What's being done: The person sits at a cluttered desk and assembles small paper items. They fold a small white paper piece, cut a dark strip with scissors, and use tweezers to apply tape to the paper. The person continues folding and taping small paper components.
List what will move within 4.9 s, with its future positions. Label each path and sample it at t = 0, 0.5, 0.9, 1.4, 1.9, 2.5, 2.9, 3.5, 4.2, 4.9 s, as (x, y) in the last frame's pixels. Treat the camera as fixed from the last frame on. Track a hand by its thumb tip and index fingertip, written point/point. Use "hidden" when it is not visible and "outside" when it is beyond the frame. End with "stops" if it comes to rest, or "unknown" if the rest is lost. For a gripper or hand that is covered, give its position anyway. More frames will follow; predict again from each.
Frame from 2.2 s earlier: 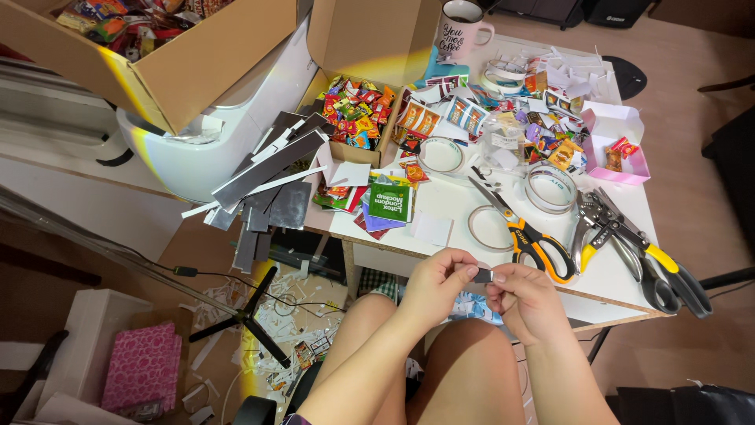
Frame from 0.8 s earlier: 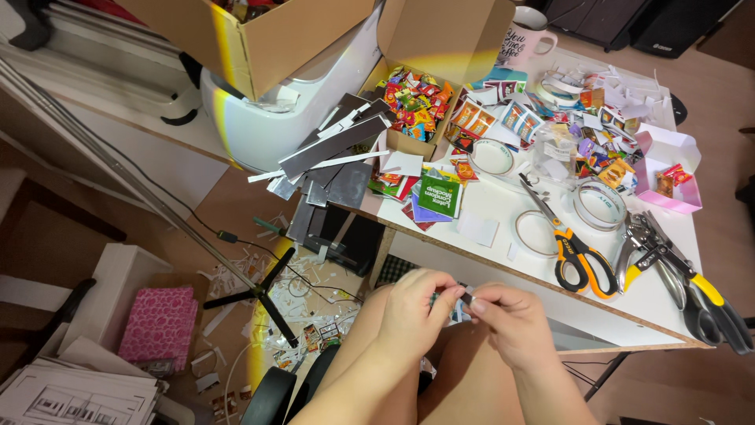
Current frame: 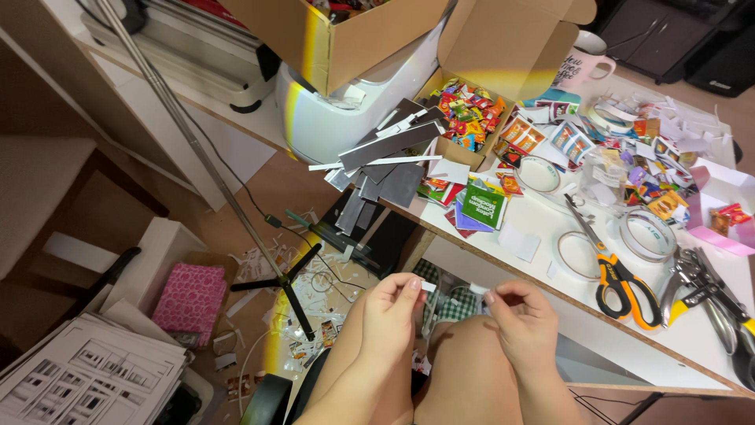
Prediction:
small dark magnet strip piece: (426, 286) (409, 288) (439, 306) (461, 320) (471, 319) (473, 326) (474, 324) (471, 330) (439, 312) (429, 319)
small white tape backing scrap: (478, 289) (435, 310) (398, 328) stops
left hand: (416, 281)/(422, 282) (400, 292)/(402, 286) (432, 306)/(442, 305) (454, 316)/(463, 315) (460, 316)/(466, 318) (465, 322)/(467, 323) (460, 318)/(460, 321) (466, 325)/(466, 328) (434, 296)/(439, 306) (430, 307)/(429, 300)
right hand: (490, 295)/(498, 291) (413, 303)/(402, 301) (446, 302)/(440, 297) (470, 319)/(459, 315) (469, 327)/(465, 309) (478, 327)/(465, 318) (474, 333)/(470, 310) (480, 332)/(466, 326) (487, 316)/(486, 313) (539, 287)/(549, 272)

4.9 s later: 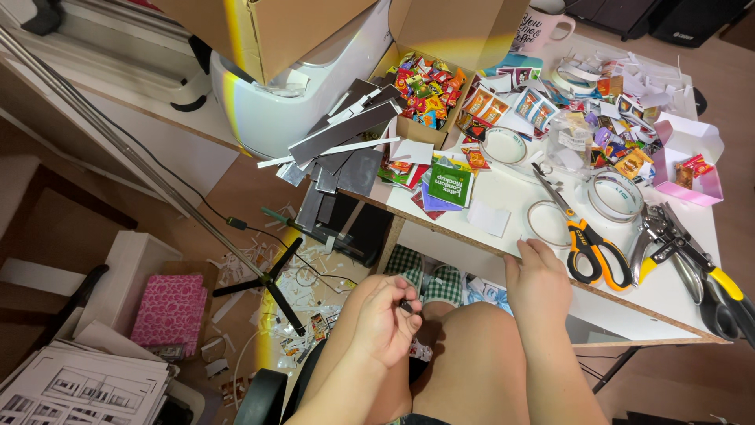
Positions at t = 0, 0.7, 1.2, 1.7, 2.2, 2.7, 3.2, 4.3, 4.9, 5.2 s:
small dark magnet strip piece: (405, 306) (447, 300) (449, 307) (434, 295) (441, 301) (442, 308) (448, 311) (444, 312) (415, 290) (400, 298)
left hand: (405, 293)/(403, 286) (441, 304)/(447, 294) (445, 308)/(449, 316) (421, 294)/(428, 296) (428, 300)/(435, 303) (435, 307)/(439, 312) (436, 306)/(442, 318) (438, 311)/(439, 316) (406, 284)/(413, 294) (388, 279)/(393, 281)
right hand: (512, 259)/(520, 243) (451, 300)/(452, 313) (455, 307)/(456, 314) (483, 305)/(458, 305) (445, 308)/(446, 287) (447, 310)/(438, 303) (466, 320)/(444, 306) (447, 315)/(437, 306) (450, 306)/(451, 293) (402, 335)/(398, 332)

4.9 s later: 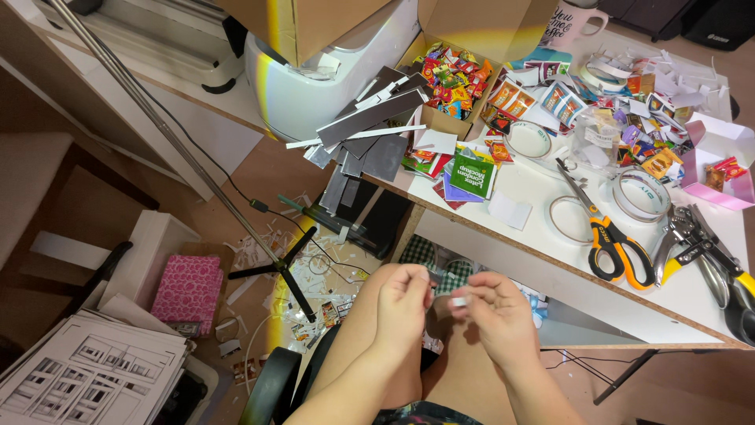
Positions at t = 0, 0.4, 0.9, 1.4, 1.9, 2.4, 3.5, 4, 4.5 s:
small dark magnet strip piece: (434, 279) (418, 286) (412, 278) (407, 274) (438, 290) (407, 285) hidden hidden hidden
thin white tape roll: (573, 220) (573, 220) (573, 220) (573, 220) (573, 220) (573, 220) (573, 220) (566, 206) (506, 211)
orange and black scissors: (603, 227) (603, 227) (603, 227) (603, 227) (603, 227) (603, 227) (594, 213) stops
small white tape backing scrap: (459, 302) (445, 308) (424, 317) (406, 325) (426, 347) hidden hidden hidden (355, 280)
left hand: (425, 272)/(431, 282) (407, 267)/(412, 269) (398, 261)/(400, 262) (391, 256)/(395, 256) (423, 274)/(425, 284) (392, 265)/(396, 263) (455, 267)/(451, 261) (451, 257)/(444, 253) (453, 254)/(446, 254)
right hand: (468, 296)/(469, 284) (420, 321)/(416, 318) (420, 386)/(403, 310) (422, 335)/(409, 333) (441, 299)/(441, 287) (422, 326)/(417, 322) (586, 229)/(591, 201) (552, 245)/(549, 241) (486, 256)/(487, 245)

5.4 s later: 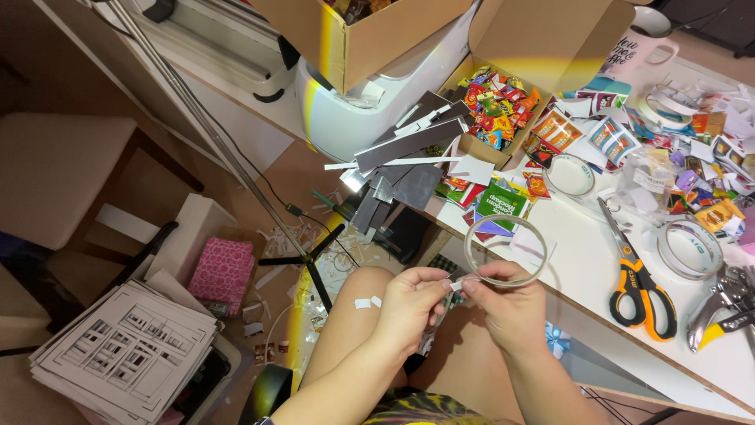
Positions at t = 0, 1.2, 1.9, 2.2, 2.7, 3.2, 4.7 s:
thin white tape roll: (505, 251) (509, 266) (499, 265) (500, 272) (569, 256) (600, 248) (599, 258)
left hand: (449, 282)/(446, 277) (457, 289)/(454, 286) (453, 287)/(453, 291) (448, 277)/(453, 284) (413, 261)/(421, 251) (444, 273)/(448, 285) (470, 303)/(475, 301)
right hand: (467, 284)/(477, 273) (463, 284)/(469, 279) (463, 287)/(465, 277) (458, 287)/(465, 279) (531, 269)/(538, 262) (564, 263)/(570, 270) (479, 288)/(476, 297)

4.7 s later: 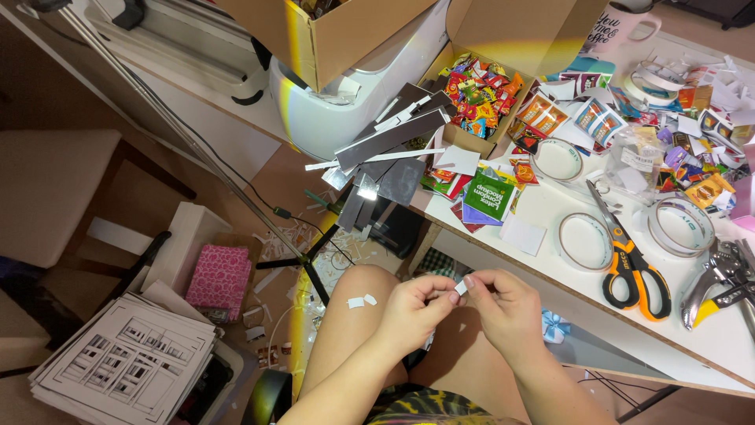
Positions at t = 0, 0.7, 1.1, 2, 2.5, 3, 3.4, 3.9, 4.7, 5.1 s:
small dark magnet strip piece: (461, 287) (455, 280) (453, 283) (456, 290) (460, 289) (458, 283) (481, 299) hidden hidden (489, 285)
folded white paper piece: (523, 235) (523, 235) (523, 235) (523, 235) (523, 235) (523, 235) (523, 235) (517, 240) (487, 272) (485, 284)
left hand: (458, 295)/(463, 292) (445, 291)/(446, 289) (445, 293)/(448, 293) (448, 299)/(451, 297) (453, 298)/(455, 297) (445, 290)/(450, 296) (473, 297)/(476, 304) (486, 264)/(484, 256) (470, 275)/(479, 281) (470, 289)/(464, 306)
right hand: (467, 280)/(464, 288) (461, 286)/(460, 283) (458, 291)/(454, 285) (464, 294)/(458, 291) (464, 298)/(462, 294) (495, 281)/(488, 283) (491, 298)/(487, 296) (502, 267)/(506, 262) (502, 285)/(504, 280) (493, 299)/(496, 296)

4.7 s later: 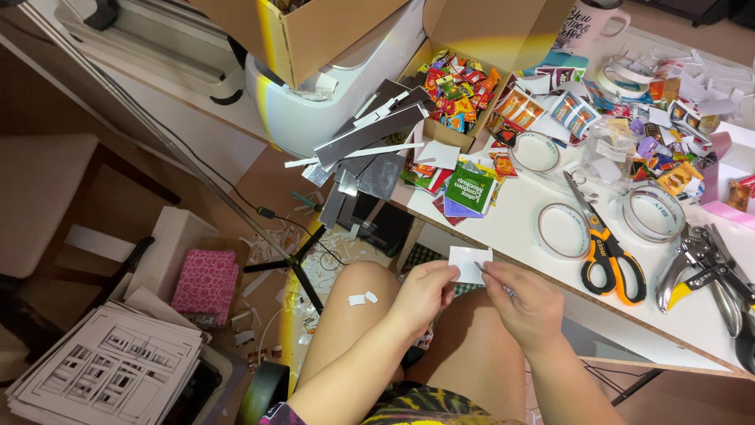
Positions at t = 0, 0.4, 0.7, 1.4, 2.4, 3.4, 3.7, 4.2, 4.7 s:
small dark magnet strip piece: hidden (471, 276) (462, 279) hidden (466, 287) (446, 267) (446, 268) (445, 271) hidden
folded white paper piece: (470, 264) (466, 275) (461, 276) (475, 294) (468, 290) (440, 265) (439, 268) stops
left hand: (454, 269)/(463, 273) (453, 281)/(447, 299) (447, 282)/(438, 306) (461, 294)/(454, 300) (450, 298)/(447, 309) (435, 287)/(445, 287) stops
right hand: (484, 277)/(486, 271) (475, 290)/(477, 286) (463, 293)/(464, 286) (472, 282)/(491, 267) (458, 297)/(459, 263) (452, 291)/(449, 284) (454, 292)/(446, 287) (457, 292)/(451, 287) (450, 296)/(443, 290)

